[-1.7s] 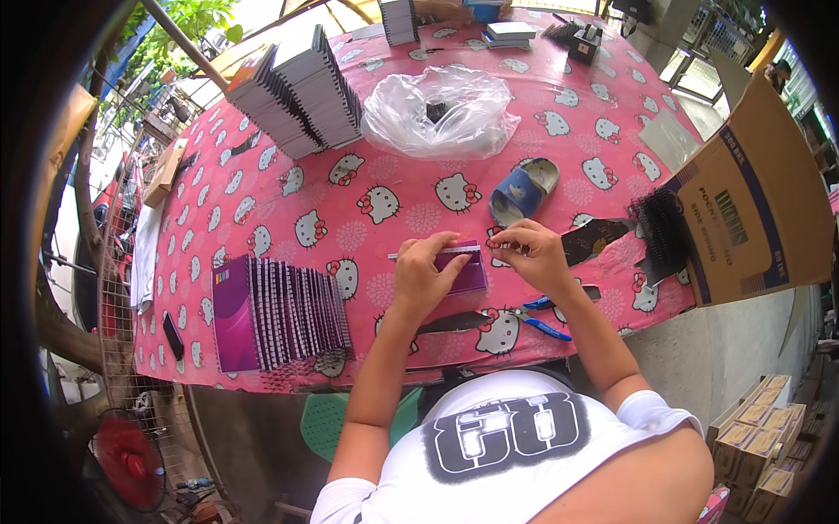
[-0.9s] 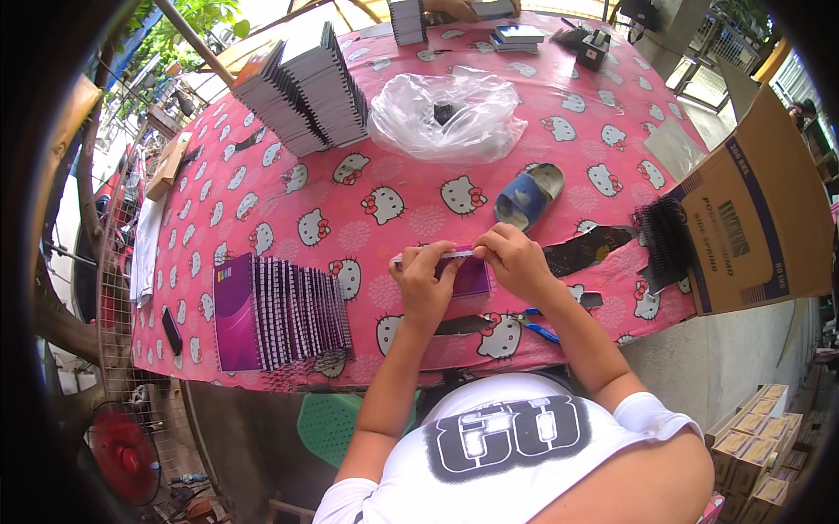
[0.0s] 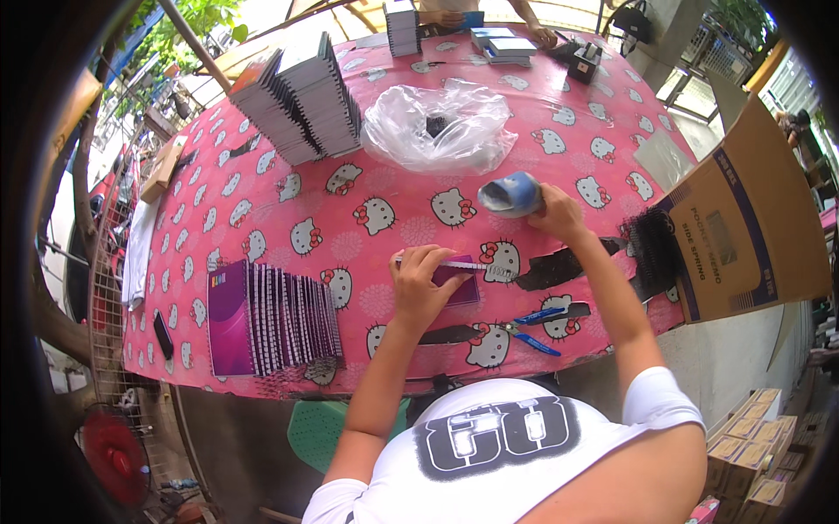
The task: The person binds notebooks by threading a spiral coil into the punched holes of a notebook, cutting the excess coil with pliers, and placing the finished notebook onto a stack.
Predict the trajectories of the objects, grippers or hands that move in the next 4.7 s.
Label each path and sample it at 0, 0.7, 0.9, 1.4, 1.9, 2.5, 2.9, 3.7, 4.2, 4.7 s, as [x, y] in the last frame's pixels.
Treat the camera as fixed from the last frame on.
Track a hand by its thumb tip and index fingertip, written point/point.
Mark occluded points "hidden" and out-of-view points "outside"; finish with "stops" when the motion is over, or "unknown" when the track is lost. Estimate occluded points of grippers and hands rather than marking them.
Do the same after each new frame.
blue slide sandal: [514, 196] [480, 217] [475, 216] [534, 224] stops
blue-handled cutting pliers: [527, 329] [527, 329] [527, 329] [527, 329] [475, 288] [481, 319] [502, 332] stops
purple notebook: [448, 267] [449, 266] [440, 266] [444, 264] [440, 257] [305, 314] [232, 314] stops
purple notebook: [461, 288] [461, 288] [461, 288] [461, 288] [461, 288] [461, 288] [461, 288] [444, 263] [443, 280] [440, 284]
black spiral coil: [490, 270] [467, 265] [449, 260] [451, 261] [448, 244] [268, 293] [207, 305] hidden hidden hidden
black spiral coil: hidden hidden hidden hidden hidden hidden hidden [554, 252] [506, 279] [486, 280]
left hand: [465, 273]/[451, 257] [445, 266]/[429, 243] [418, 263]/[410, 244] [415, 260]/[409, 249] [437, 267]/[423, 270] [238, 364]/[259, 386] [201, 349]/[200, 343] [456, 262]/[451, 253] [462, 286]/[458, 278] [459, 289]/[454, 275]
right hand: [535, 219]/[535, 186] [495, 244]/[482, 211] [481, 240]/[463, 207] [544, 289]/[548, 251] [474, 311]/[481, 270] [477, 340]/[474, 311] [604, 240]/[619, 225] [552, 262]/[551, 246] [494, 280]/[490, 271] [474, 279]/[479, 269]

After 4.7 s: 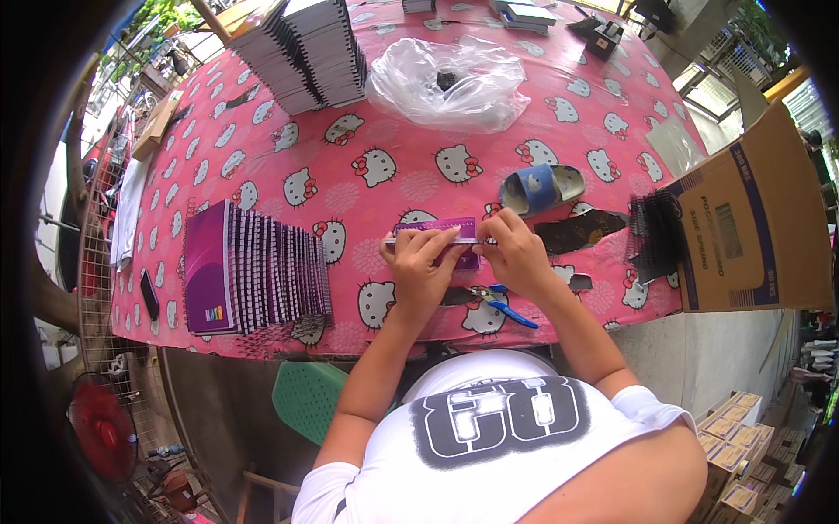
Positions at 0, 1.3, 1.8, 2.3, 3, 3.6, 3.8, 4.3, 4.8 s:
blue slide sandal: [541, 189] [516, 193] [508, 192] [466, 178] [552, 204] stops
blue-handled cutting pliers: [499, 301] [499, 301] [499, 301] [499, 301] [484, 268] [474, 262] [478, 260] [469, 281] [525, 294]
purple notebook: [439, 242] [450, 233] [450, 230] [442, 227] [441, 224] [433, 224] [436, 226] [445, 225] [311, 280]
black spiral coil: [489, 241] [486, 233] [466, 225] [450, 219] [450, 207] [442, 205] [445, 210] [455, 214] [303, 283]
left hand: [459, 249]/[455, 234] [465, 239]/[453, 224] [451, 227]/[435, 207] [414, 226]/[410, 207] [442, 233]/[429, 230] [435, 242]/[425, 235] [439, 240]/[428, 236] [437, 252]/[432, 247] [314, 304]/[268, 295]
right hand: [476, 240]/[481, 229] [521, 200]/[524, 177] [502, 207]/[494, 177] [494, 191]/[487, 162] [491, 289]/[496, 249] [483, 287]/[489, 243] [485, 285]/[492, 243] [494, 268]/[471, 285] [375, 286]/[323, 255]

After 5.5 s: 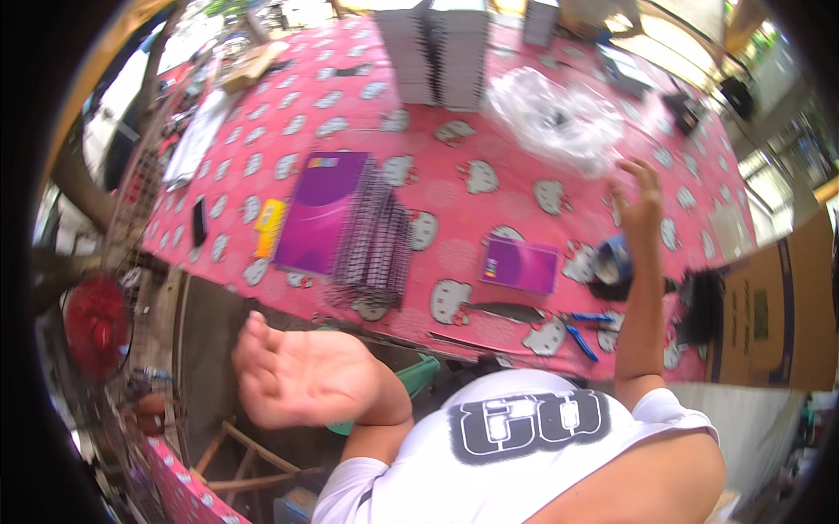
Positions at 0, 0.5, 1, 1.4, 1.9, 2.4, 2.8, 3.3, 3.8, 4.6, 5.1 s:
blue slide sandal: [611, 265] [611, 265] [611, 265] [611, 265] [611, 265] [611, 265] [613, 256] [613, 213] [602, 252] [604, 211] [645, 252]
purple notebook: [519, 265] [520, 254] [519, 259] [521, 265] [509, 260] [506, 258] [505, 256] [510, 256] [528, 263] [524, 253] [518, 248]
black spiral coil: hidden [682, 293] [586, 274] [583, 279] [557, 275] [554, 278] [580, 289] [571, 287] [561, 270] [541, 250] [540, 234]
left hand: [285, 423]/[250, 369] [537, 248]/[534, 238] [547, 268]/[546, 260] [545, 273]/[543, 266] [532, 274]/[533, 263] [531, 272]/[531, 262] [526, 268]/[526, 256] [528, 271]/[524, 256] [536, 267]/[531, 247] [500, 245]/[502, 228] [499, 221]/[497, 213]
right hand: [607, 180]/[624, 163] [687, 298]/[692, 297] [579, 277]/[582, 265] [573, 286]/[570, 274] [548, 277]/[559, 267] [540, 274]/[552, 270] [630, 259]/[634, 233] [605, 253]/[617, 218] [588, 262]/[585, 243] [623, 233]/[630, 218] [551, 350]/[572, 315]

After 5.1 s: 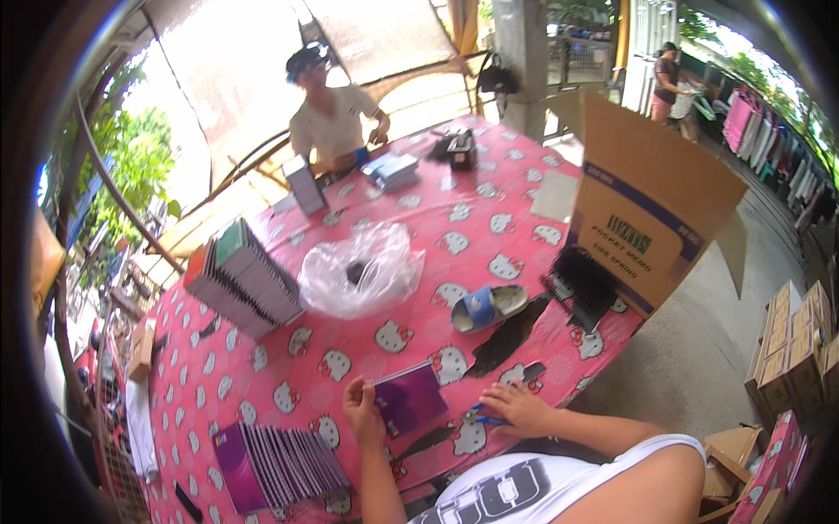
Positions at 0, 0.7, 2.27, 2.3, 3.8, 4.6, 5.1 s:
blue-handled cutting pliers: [488, 417] [452, 382] [474, 417] stops
purple notebook: [404, 389] [374, 371] [233, 470] stops
purple notebook: [414, 413] [414, 413] [436, 384] [439, 383] [401, 404] stops
black spiral coil: [404, 371] [377, 359] [211, 476] [211, 476] hidden hidden hidden
black spiral coil: hidden hidden hidden hidden [454, 378] [438, 388] [446, 387]
left hand: [369, 387]/[364, 382] [378, 369]/[362, 367] outside outside [423, 402]/[415, 394] [418, 402]/[412, 395] [416, 402]/[412, 397]
right hand: [493, 433]/[483, 398] [455, 390]/[452, 365] [437, 376]/[445, 356] [440, 372]/[447, 353] [440, 390]/[433, 382] [426, 398]/[428, 388] [429, 378]/[432, 372]

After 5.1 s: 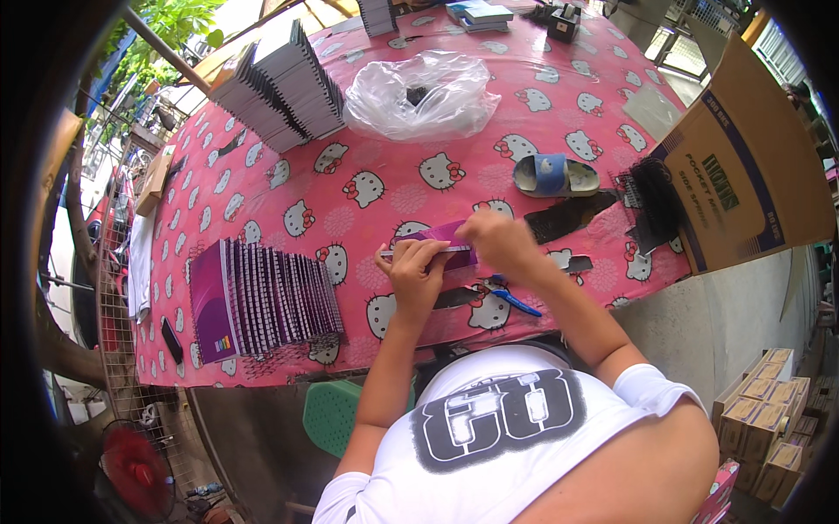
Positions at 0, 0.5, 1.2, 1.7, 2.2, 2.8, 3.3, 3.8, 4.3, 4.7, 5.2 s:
blue slide sandal: [554, 176] [551, 196] [450, 209] [535, 189] stops
blue-handled cutting pliers: [507, 292] [507, 292] [507, 292] [507, 292] [467, 268] [456, 295] [524, 294] stops
purple notebook: [433, 252] [435, 244] [436, 241] [441, 241] [422, 230] [404, 243] [212, 299] stops
purple notebook: [456, 257] [456, 257] [456, 257] [456, 257] [456, 257] [456, 257] [456, 257] [433, 236] stops
black spiral coil: [482, 246] [502, 248] [453, 236] [446, 230] [432, 215] [417, 230] [229, 280] stops
black spiral coil: hidden hidden hidden hidden hidden hidden hidden hidden [624, 187] [502, 227] [498, 230]
left hand: [448, 252]/[446, 245] [453, 249]/[439, 237] [417, 242]/[407, 225] [410, 242]/[405, 227] [418, 249]/[414, 237] [408, 275]/[404, 265] [202, 244]/[209, 218] [412, 263]/[400, 224] [450, 244]/[451, 236] [460, 246]/[452, 237] [461, 243]/[452, 236]
right hand: [471, 229]/[476, 223] [532, 216]/[531, 190] [480, 218]/[465, 192] [559, 190]/[555, 166] [471, 288]/[470, 246] [465, 282]/[450, 297] [485, 263]/[486, 237] [459, 238]/[467, 213] [614, 187]/[618, 180] [488, 232]/[485, 218] [485, 236]/[480, 228]

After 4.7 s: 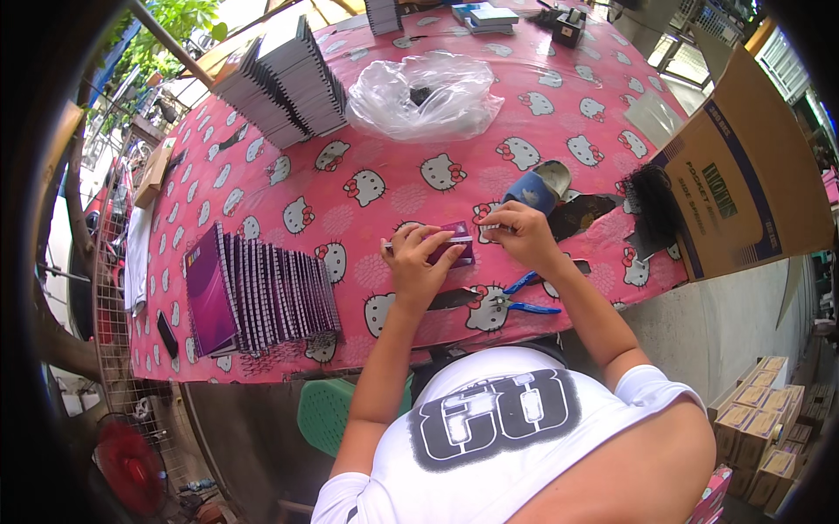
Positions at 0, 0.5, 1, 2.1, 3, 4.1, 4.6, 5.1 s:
blue slide sandal: [537, 190] [537, 190] [537, 190] [530, 202] [485, 204] [533, 184] [524, 193] [524, 193]
blue-handled cutting pliers: [522, 297] [522, 297] [522, 297] [522, 297] [522, 297] [522, 297] [466, 254] [452, 285]
purple notebook: [435, 242] [433, 246] [433, 247] [429, 250] [438, 239] [417, 247] [394, 252] [363, 282]
black spiral coil: [499, 229] [495, 233] [478, 239] [491, 255] [470, 234] [447, 231] [422, 216] [409, 235]
left hand: [458, 247]/[450, 239] [459, 245]/[450, 238] [453, 250]/[439, 234] [448, 258]/[438, 247] [447, 240]/[433, 227] [415, 239]/[408, 224] [425, 245]/[413, 247] [418, 266]/[408, 266]
right hand: [486, 234]/[483, 221] [483, 238]/[478, 230] [466, 243]/[473, 226] [557, 209]/[541, 181] [502, 212]/[485, 186] [543, 223]/[544, 180] [465, 277]/[470, 234] [464, 288]/[452, 284]

